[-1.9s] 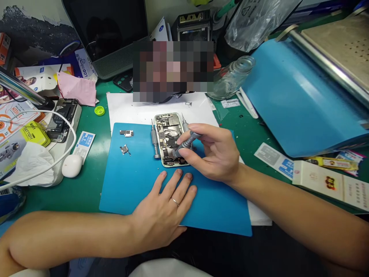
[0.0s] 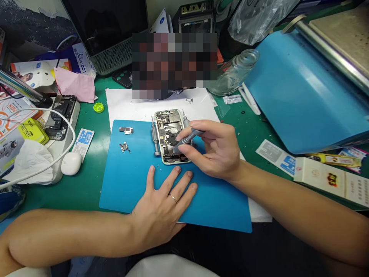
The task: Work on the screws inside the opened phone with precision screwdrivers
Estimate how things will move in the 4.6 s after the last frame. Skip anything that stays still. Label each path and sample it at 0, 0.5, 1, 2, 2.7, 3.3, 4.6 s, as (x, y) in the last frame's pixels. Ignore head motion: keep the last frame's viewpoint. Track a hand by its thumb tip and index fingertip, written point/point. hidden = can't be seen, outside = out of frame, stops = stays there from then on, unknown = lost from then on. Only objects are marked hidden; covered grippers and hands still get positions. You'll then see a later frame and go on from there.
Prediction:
silver precision screwdriver: (188, 138) (188, 137) (188, 137) (191, 136) (187, 148) (177, 158) (198, 128)
left hand: (188, 220)/(196, 185) (188, 221)/(196, 185) (187, 222)/(196, 184) (187, 221)/(196, 184) (187, 222)/(196, 184) (192, 226)/(194, 183) (174, 159)/(170, 152)
right hand: (178, 148)/(189, 125) (179, 147)/(190, 126) (178, 147)/(188, 126) (180, 146)/(197, 122) (180, 157)/(189, 138) (172, 165)/(171, 154) (192, 131)/(211, 108)

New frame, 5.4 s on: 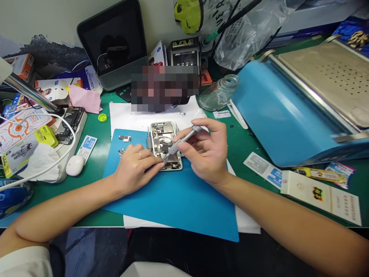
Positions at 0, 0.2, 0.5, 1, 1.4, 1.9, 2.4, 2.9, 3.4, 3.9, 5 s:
silver precision screwdriver: (180, 142) (181, 142) (183, 142) (182, 142) (183, 142) (182, 143) (184, 144) (180, 152) (177, 154) (173, 156) (166, 161)
left hand: (164, 164)/(162, 163) (165, 164)/(161, 163) (166, 164)/(163, 163) (165, 164)/(162, 164) (166, 164)/(162, 163) (167, 166)/(164, 163) (181, 211)/(167, 204) (178, 241)/(187, 212) (173, 239)/(191, 211) stops
right hand: (177, 146)/(191, 127) (178, 146)/(192, 128) (178, 147)/(193, 128) (178, 147)/(192, 129) (177, 148)/(193, 129) (177, 147)/(192, 128) (177, 150)/(193, 130) (172, 158)/(177, 150) (168, 161)/(175, 147) (167, 163)/(171, 152) (169, 166)/(163, 161)

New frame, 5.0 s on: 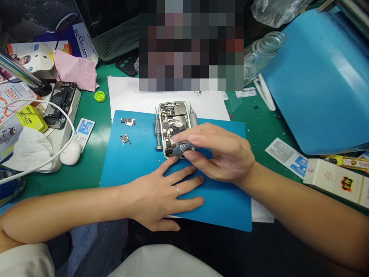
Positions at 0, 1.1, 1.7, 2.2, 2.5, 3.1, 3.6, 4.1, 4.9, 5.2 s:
silver precision screwdriver: (182, 148) (184, 146) (184, 149) (181, 150) (194, 142) (225, 121) (220, 128) (196, 125) (199, 130) (199, 130)
right hand: (182, 153)/(183, 148) (191, 150)/(177, 145) (192, 151)/(178, 148) (187, 155)/(177, 153) (186, 155)/(174, 153) (217, 126)/(267, 90) (219, 133)/(209, 127) (201, 145)/(195, 138) (201, 143)/(192, 137) (203, 144)/(193, 141)

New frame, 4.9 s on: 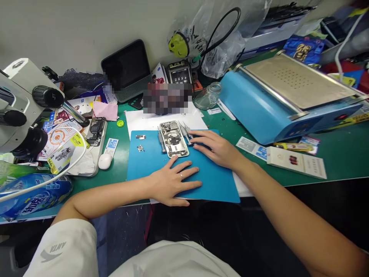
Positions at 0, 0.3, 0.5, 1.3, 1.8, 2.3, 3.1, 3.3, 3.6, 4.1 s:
dark gray precision screwdriver: (161, 141) (161, 141) (161, 141) (161, 141) (161, 141) (161, 139) (180, 137) (215, 148) (217, 151) (204, 152)
right hand: (195, 146)/(188, 143) (197, 146)/(190, 145) (196, 149)/(189, 146) (194, 149)/(192, 149) (196, 150)/(188, 147) (163, 153)/(161, 149) (182, 142)/(176, 140) (222, 147)/(218, 143) (223, 147)/(221, 142) (195, 160)/(202, 142)

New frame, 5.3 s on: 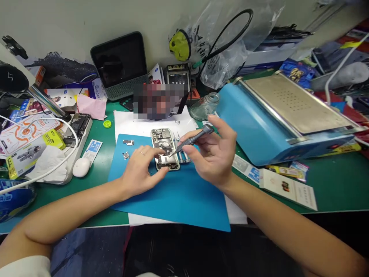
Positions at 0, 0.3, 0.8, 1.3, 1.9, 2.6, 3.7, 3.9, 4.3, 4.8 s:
dark gray precision screwdriver: (191, 140) (190, 151) (192, 148) (191, 149) (191, 150) (192, 151) (191, 152) stops
left hand: (166, 168)/(164, 158) (166, 168)/(165, 160) (167, 167)/(170, 161) (167, 167)/(170, 165) (167, 167)/(170, 166) (168, 168)/(171, 166) (168, 167)/(169, 169) (168, 168)/(170, 169) (169, 169)/(170, 170) (167, 167)/(161, 166)
right hand: (183, 151)/(206, 122) (181, 157)/(205, 134) (183, 154)/(203, 131) (182, 155)/(201, 132) (182, 155)/(202, 133) (182, 156)/(202, 133) (182, 160)/(200, 134) (181, 160)/(199, 135) (180, 161)/(197, 135) (179, 161)/(200, 133)

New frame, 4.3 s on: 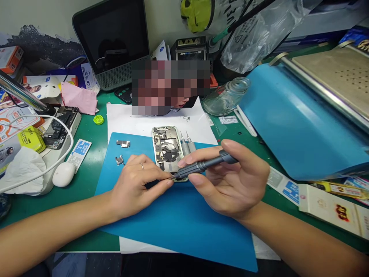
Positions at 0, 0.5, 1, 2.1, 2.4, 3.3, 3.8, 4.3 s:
dark gray precision screwdriver: (204, 165) (203, 163) (203, 151) (181, 164) (182, 163) (182, 167) stops
left hand: (172, 180)/(174, 181) (169, 180)/(161, 178) (184, 227)/(177, 195) (177, 220)/(168, 177) stops
right hand: (188, 174)/(227, 143) (187, 173)/(234, 140) (189, 159)/(222, 133) (178, 170)/(185, 153) (179, 170)/(188, 152) (183, 172)/(189, 158) (180, 173)/(179, 165) (180, 175)/(183, 161)

